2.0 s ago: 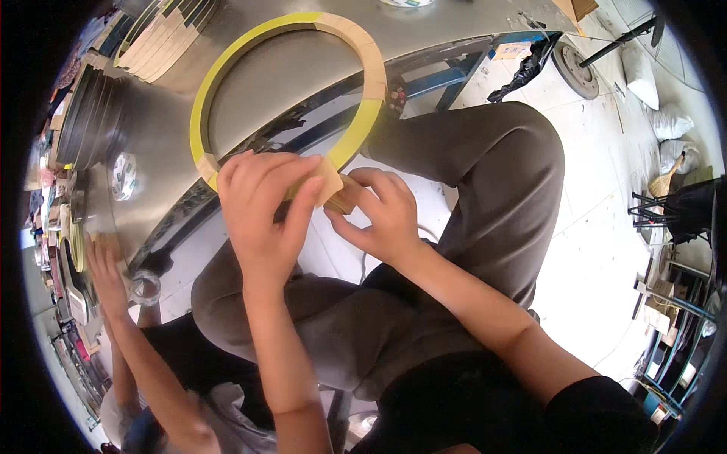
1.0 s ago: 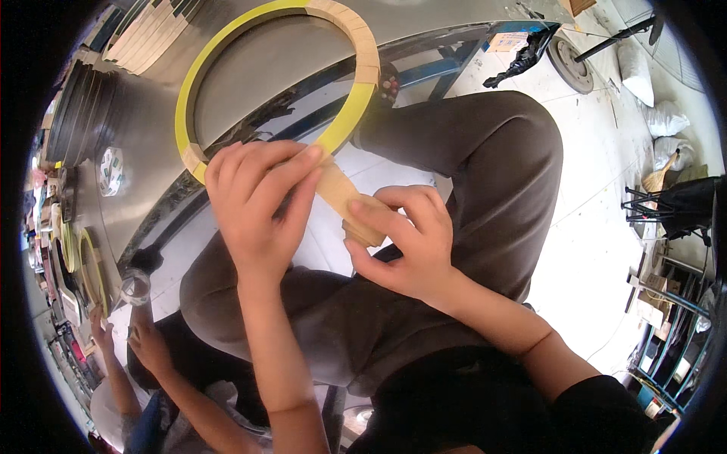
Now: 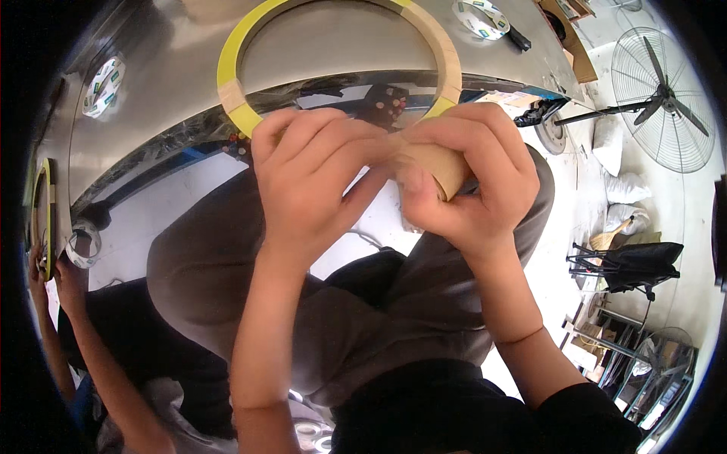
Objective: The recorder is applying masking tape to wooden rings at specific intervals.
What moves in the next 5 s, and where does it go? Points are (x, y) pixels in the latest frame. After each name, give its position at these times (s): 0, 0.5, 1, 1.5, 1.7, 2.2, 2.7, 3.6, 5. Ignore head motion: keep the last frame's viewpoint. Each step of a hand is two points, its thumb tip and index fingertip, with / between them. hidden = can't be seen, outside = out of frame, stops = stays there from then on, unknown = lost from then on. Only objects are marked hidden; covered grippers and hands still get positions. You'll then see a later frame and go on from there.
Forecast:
brown paper tape roll: (434, 170) (408, 132) (383, 123) (392, 100) (361, 107) (343, 121) (345, 119) (373, 182) (429, 214)
left hand: (377, 164)/(377, 149) (380, 162)/(367, 131) (367, 171)/(361, 150) (369, 169)/(356, 164) (366, 168)/(349, 169) (336, 178)/(345, 173) (311, 120)/(345, 95) (329, 226)/(321, 206) (368, 160)/(379, 139)
right hand: (403, 162)/(423, 138) (388, 124)/(403, 107) (408, 71)/(384, 102) (387, 57)/(379, 76) (356, 93)/(359, 45) (359, 95)/(359, 56) (408, 70)/(414, 60) (358, 201)/(380, 178) (404, 196)/(416, 170)

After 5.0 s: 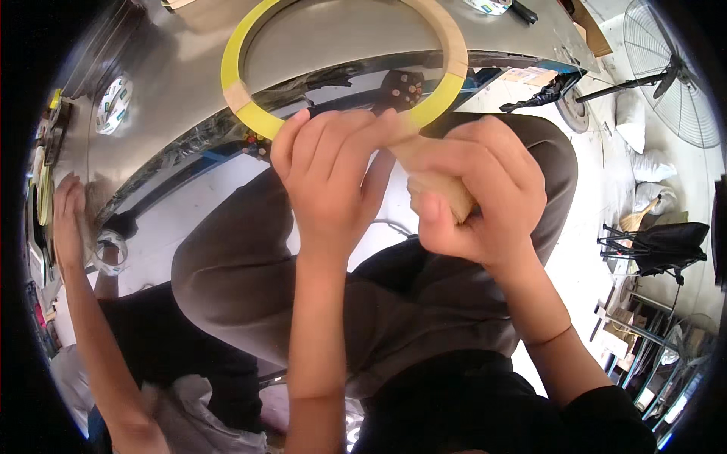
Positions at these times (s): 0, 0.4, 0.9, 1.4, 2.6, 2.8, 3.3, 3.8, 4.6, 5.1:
brown paper tape roll: (443, 195) (437, 192) (438, 219) (414, 109) (348, 105) (343, 110) (352, 123) (377, 153) (377, 167) (379, 163)
left hand: (381, 146)/(389, 124) (382, 149)/(389, 122) (376, 144)/(388, 121) (388, 149)/(371, 109) (339, 130)/(359, 115) (310, 91)/(359, 67) (332, 132)/(362, 103) (342, 180)/(361, 161) (385, 134)/(386, 103) (405, 117)/(386, 122)
right hand: (417, 178)/(426, 150) (409, 187)/(418, 150) (410, 216)/(419, 186) (401, 80)/(407, 81) (348, 43)/(364, 65) (348, 52)/(361, 74) (443, 167)/(449, 150) (368, 160)/(366, 124) (393, 147)/(386, 154) (395, 140)/(389, 151)

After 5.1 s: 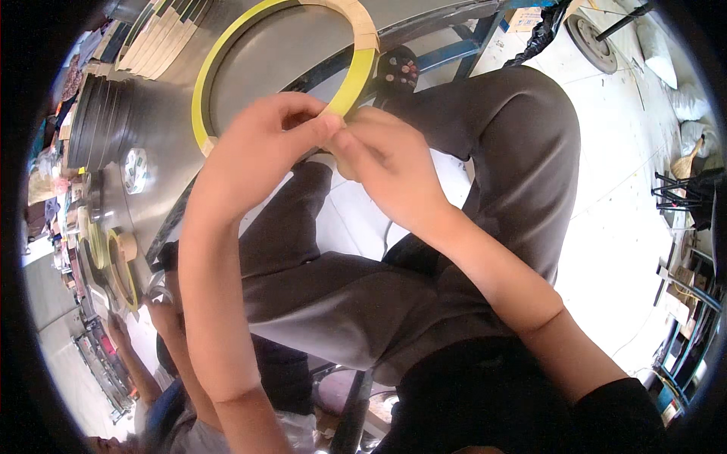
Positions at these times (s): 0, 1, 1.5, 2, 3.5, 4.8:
brown paper tape roll: (350, 162) (455, 1) outside stops
clear tape roll with printed white core: hidden outside outside outside outside (359, 190)
left hand: (337, 122)/(334, 128) (338, 123)/(329, 134) (332, 111)/(336, 114) (324, 111)/(329, 98) (309, 130)/(328, 130) (305, 115)/(322, 125)
right hand: (341, 143)/(344, 153) outside outside (324, 108)/(354, 133) (445, 15)/outside (395, 164)/(380, 150)

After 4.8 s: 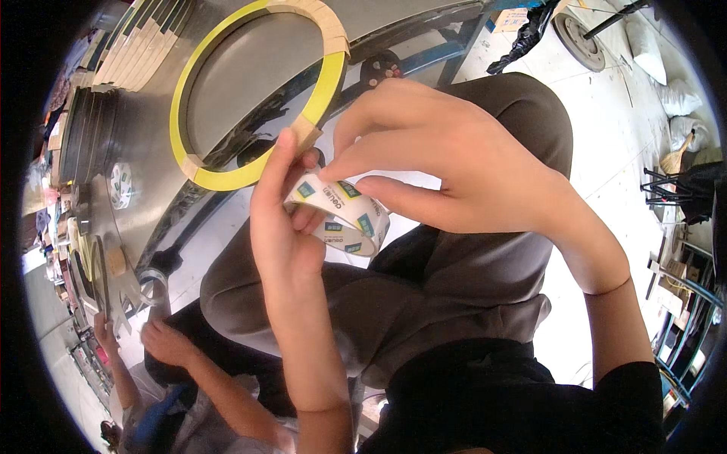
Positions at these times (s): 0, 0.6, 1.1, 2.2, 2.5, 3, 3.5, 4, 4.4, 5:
yellow ring with brown tape wraps: (259, 93) (258, 93) (257, 96) (258, 100) (255, 101) (257, 106) (257, 104) (254, 103) (254, 107) (253, 110)
clear tape roll with printed white core: (337, 213) (341, 218) (340, 215) (361, 192) (355, 189) (357, 197) (357, 192) (353, 201) (340, 196) (329, 189)
left hand: (281, 136)/(300, 143) (283, 136)/(298, 145) (284, 138)/(303, 142) (293, 142)/(310, 138) (296, 142)/(311, 134) (287, 142)/(307, 134) (287, 139)/(302, 130) (288, 140)/(303, 131) (283, 138)/(304, 131) (268, 145)/(295, 132)
right hand: (372, 190)/(356, 176) (355, 183)/(351, 176) (363, 192)/(326, 162) (372, 171)/(345, 169) (373, 164)/(351, 157) (349, 147)/(343, 139) (353, 161)/(347, 149) (351, 166)/(339, 153) (335, 151)/(330, 136) (314, 140)/(311, 122)

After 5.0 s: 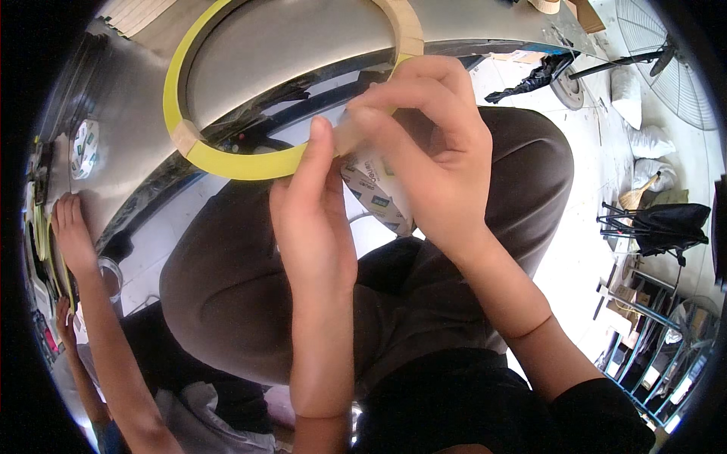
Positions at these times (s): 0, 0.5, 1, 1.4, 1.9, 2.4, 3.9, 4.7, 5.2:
yellow ring with brown tape wraps: (293, 77) (293, 76) (294, 76) (292, 75) (286, 73) (290, 72) (297, 64) (315, 93) (303, 100)
clear tape roll with printed white core: (378, 193) (374, 195) (376, 193) (382, 193) (400, 180) (399, 173) (363, 168) (327, 131) (327, 132)
left hand: (306, 125)/(333, 117) (309, 124)/(335, 115) (309, 127)/(336, 119) (339, 140)/(341, 123) (344, 146)/(341, 131) (349, 143)/(350, 133) (314, 139)/(323, 127) (333, 186)/(321, 170) (336, 198)/(344, 181)
right hand: (366, 133)/(372, 112) (368, 125)/(364, 107) (356, 119)/(355, 104) (353, 119)/(356, 106) (397, 107)/(379, 81) (363, 126)/(357, 121) (349, 151)/(327, 168) (354, 191)/(342, 159) (355, 199)/(335, 173)

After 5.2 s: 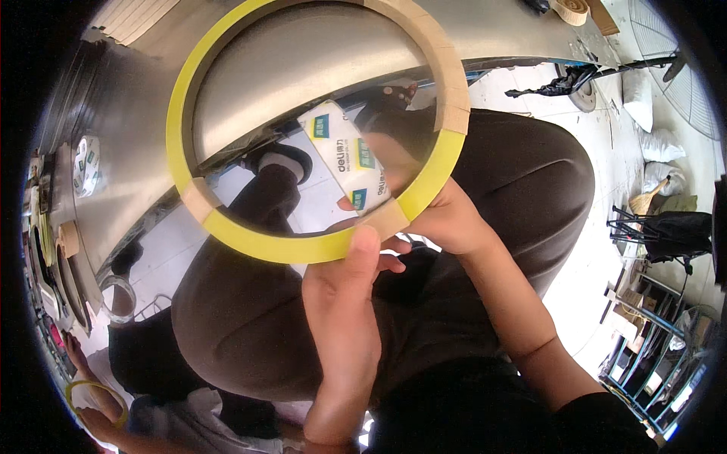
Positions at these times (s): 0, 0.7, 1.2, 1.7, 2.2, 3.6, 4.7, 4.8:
yellow ring with brown tape wraps: (317, 123) (302, 120) (293, 116) (303, 120) (312, 120) (324, 104) (313, 123) (315, 130)
clear tape roll with printed white core: (344, 157) (339, 151) (352, 138) (410, 237) (450, 275) (463, 260) (403, 188) (411, 187)
left hand: (356, 235)/(363, 211) (380, 214)/(383, 199) (386, 209)/(388, 183) (392, 216)/(378, 188) (400, 221)/(381, 190) (423, 212)/(396, 179) (422, 232)/(387, 187) (432, 229)/(394, 184)
right hand: (375, 231)/(353, 201) (317, 81)/(357, 133) (338, 21)/(344, 40) (492, 206)/(478, 332) (509, 237)/(439, 357) (411, 192)/(461, 270) (389, 105)/(432, 219) (398, 115)/(446, 245)

